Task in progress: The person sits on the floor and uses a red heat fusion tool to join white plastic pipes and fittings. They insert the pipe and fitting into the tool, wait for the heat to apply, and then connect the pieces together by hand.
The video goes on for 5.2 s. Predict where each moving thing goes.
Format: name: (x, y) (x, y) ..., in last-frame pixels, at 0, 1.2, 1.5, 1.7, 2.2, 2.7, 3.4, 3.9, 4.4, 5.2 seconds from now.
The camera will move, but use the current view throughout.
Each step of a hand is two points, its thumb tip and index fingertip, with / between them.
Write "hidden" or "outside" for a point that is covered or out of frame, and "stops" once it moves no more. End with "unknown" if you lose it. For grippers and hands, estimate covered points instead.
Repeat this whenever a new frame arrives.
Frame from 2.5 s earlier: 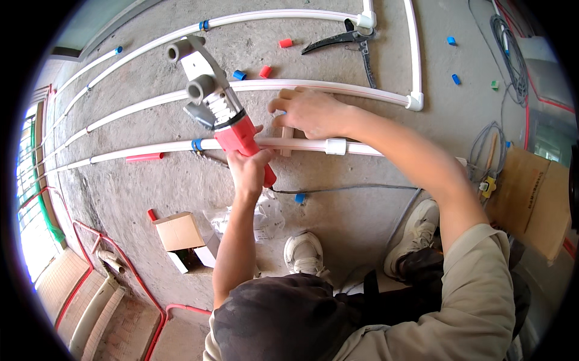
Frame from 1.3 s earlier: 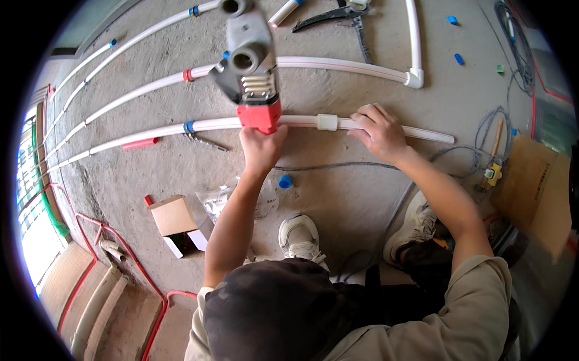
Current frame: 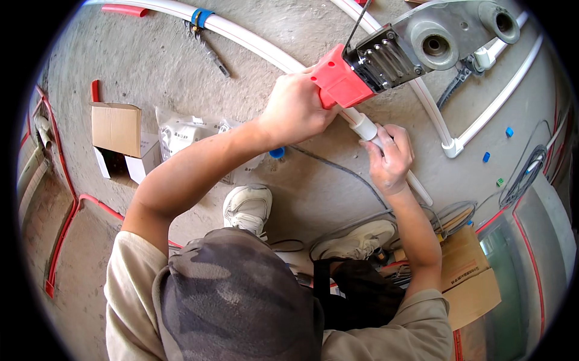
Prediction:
red heat fusion tool: (380, 63) (335, 59) (328, 55) (324, 54) (314, 37) (315, 37) (162, 121) (185, 112) (200, 110) (210, 107)
white pipe with straight coupling: (363, 126) (359, 126) (355, 126) (355, 125) (348, 120) (349, 120) (355, 120) (350, 119) (358, 123) (361, 125)
left hand: (342, 101)/(343, 85) (333, 105)/(334, 95) (329, 104)/(323, 99) (326, 104)/(322, 95) (322, 100)/(323, 91) (319, 98)/(320, 87) (238, 175)/(233, 172) (250, 176)/(251, 176) (257, 179)/(253, 182) (265, 182)/(262, 159)
right hand: (365, 142)/(378, 126) (362, 143)/(377, 133) (360, 144)/(373, 134) (359, 143)/(373, 136) (352, 141)/(366, 134) (352, 140)/(367, 131) (357, 142)/(371, 135) (353, 136)/(366, 137) (360, 140)/(373, 134) (362, 140)/(375, 129)

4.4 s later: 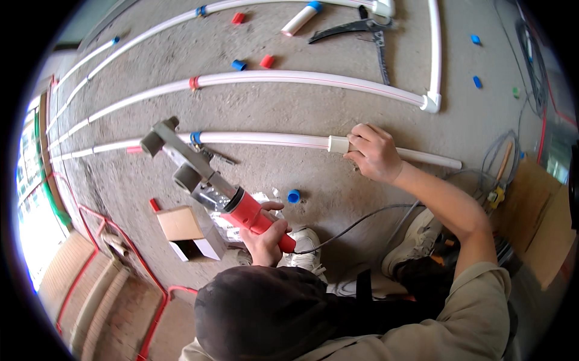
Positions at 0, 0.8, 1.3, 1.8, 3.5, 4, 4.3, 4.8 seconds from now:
red heat fusion tool: (222, 195) (230, 191) (215, 200) (211, 199) (217, 211) stops
left hand: (279, 223)/(279, 226) (287, 223)/(280, 209) (279, 227)/(277, 226) (273, 228)/(274, 230) (276, 243)/(271, 243) (275, 241)/(269, 243) stops
right hand: (350, 156)/(353, 146) (352, 155)/(353, 140) (348, 157)/(353, 148) (340, 155)/(348, 148) (353, 152)/(354, 137) stops

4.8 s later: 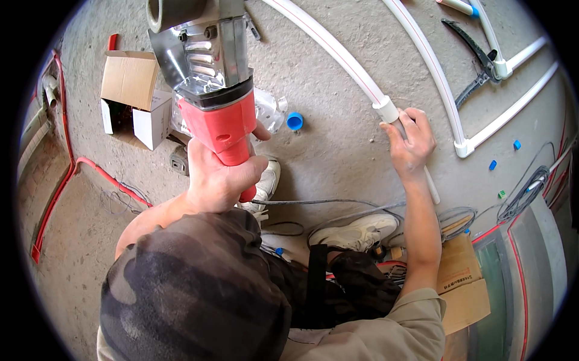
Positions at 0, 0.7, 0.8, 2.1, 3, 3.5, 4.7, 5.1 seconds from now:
red heat fusion tool: (210, 77) (178, 69) (177, 61) (152, 197) (251, 311) (275, 211) (269, 223) (366, 202)
left hand: (259, 167)/(246, 163) (240, 161)/(235, 155) (231, 153)/(225, 144) (251, 230)/(247, 229) (309, 270)/(300, 257) (304, 253)/(297, 246) (303, 249)/(293, 248) (333, 243)/(326, 218)
right hand: (385, 125)/(400, 113) (376, 117)/(389, 119) (371, 116)/(384, 119) (450, 178)/(462, 164) (440, 128)/(443, 133) (452, 140)/(454, 141) (505, 144)/(499, 139) (447, 198)/(463, 185)

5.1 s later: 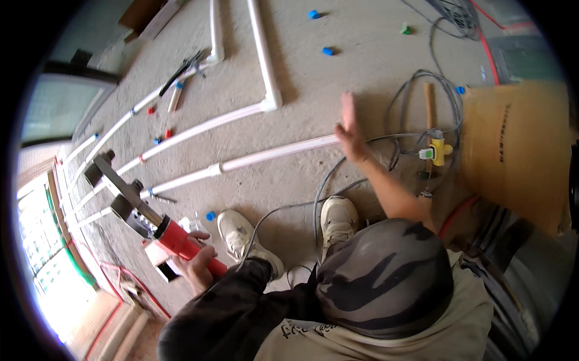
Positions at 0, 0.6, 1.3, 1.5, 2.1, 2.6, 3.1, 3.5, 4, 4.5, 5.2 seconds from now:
red heat fusion tool: (154, 226) (123, 229) (139, 214) (143, 206) (182, 175) (176, 183) (161, 176) (170, 172) (244, 151) (187, 171) (251, 148)
left hand: (206, 251)/(201, 243) (195, 219)/(180, 211) (207, 204)/(202, 205) (214, 202)/(211, 203) (244, 196)/(237, 193) (243, 197)/(235, 190) (228, 194)/(222, 191) (235, 192)/(236, 194) (286, 203)/(278, 200) (249, 198)/(243, 198) (287, 197)/(283, 189)
right hand: (335, 125)/(350, 93) (361, 124)/(358, 121) (365, 139)/(366, 131) (364, 148)/(365, 140) (349, 147)/(353, 132) (320, 189)/(320, 175) (345, 161)/(348, 149) (353, 166)/(357, 159) (323, 183)/(322, 170) (303, 213)/(299, 202) (294, 217)/(293, 197)

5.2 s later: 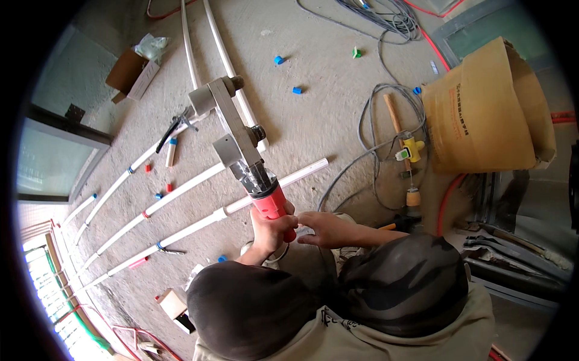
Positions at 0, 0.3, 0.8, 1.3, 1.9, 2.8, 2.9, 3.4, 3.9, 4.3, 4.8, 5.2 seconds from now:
red heat fusion tool: (256, 179) (240, 176) (301, 63) (324, 74) (318, 77) (318, 77) (318, 77) (318, 77) (318, 77) hidden hidden hidden
left hand: (292, 219)/(287, 213) (282, 213)/(274, 206) (309, 123)/(306, 117) (325, 107)/(324, 103) (317, 130)/(301, 112) (152, 341)/(155, 339) (128, 318)/(134, 318) (54, 193)/(63, 209) unknown
right hand: (301, 239)/(295, 223) (316, 205)/(314, 191) (322, 185)/(321, 172) (344, 201)/(343, 194) (341, 201)/(339, 195) (529, 318)/(482, 340) (533, 315)/(488, 339) (548, 161)/(536, 174) (519, 87)/(520, 96) outside outside outside

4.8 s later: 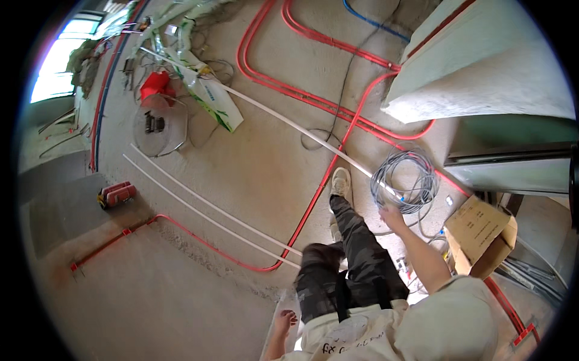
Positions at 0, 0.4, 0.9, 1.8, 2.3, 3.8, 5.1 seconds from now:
long straight white pipe: (271, 112) (282, 125) (266, 118) (264, 140) (272, 139) (204, 184) (258, 231)
left hand: (291, 314)/(293, 313) (261, 305)/(264, 303) (208, 274)/(209, 276) (214, 251)/(215, 252) (270, 178)/(270, 163) (109, 251)/(109, 242) (255, 248)/(255, 245)
right hand: (379, 211)/(379, 213) (361, 178)/(364, 174) (366, 180)/(367, 173) (307, 158)/(309, 157) (385, 245)/(395, 241) (390, 293)/(402, 281) (319, 269)/(320, 270)

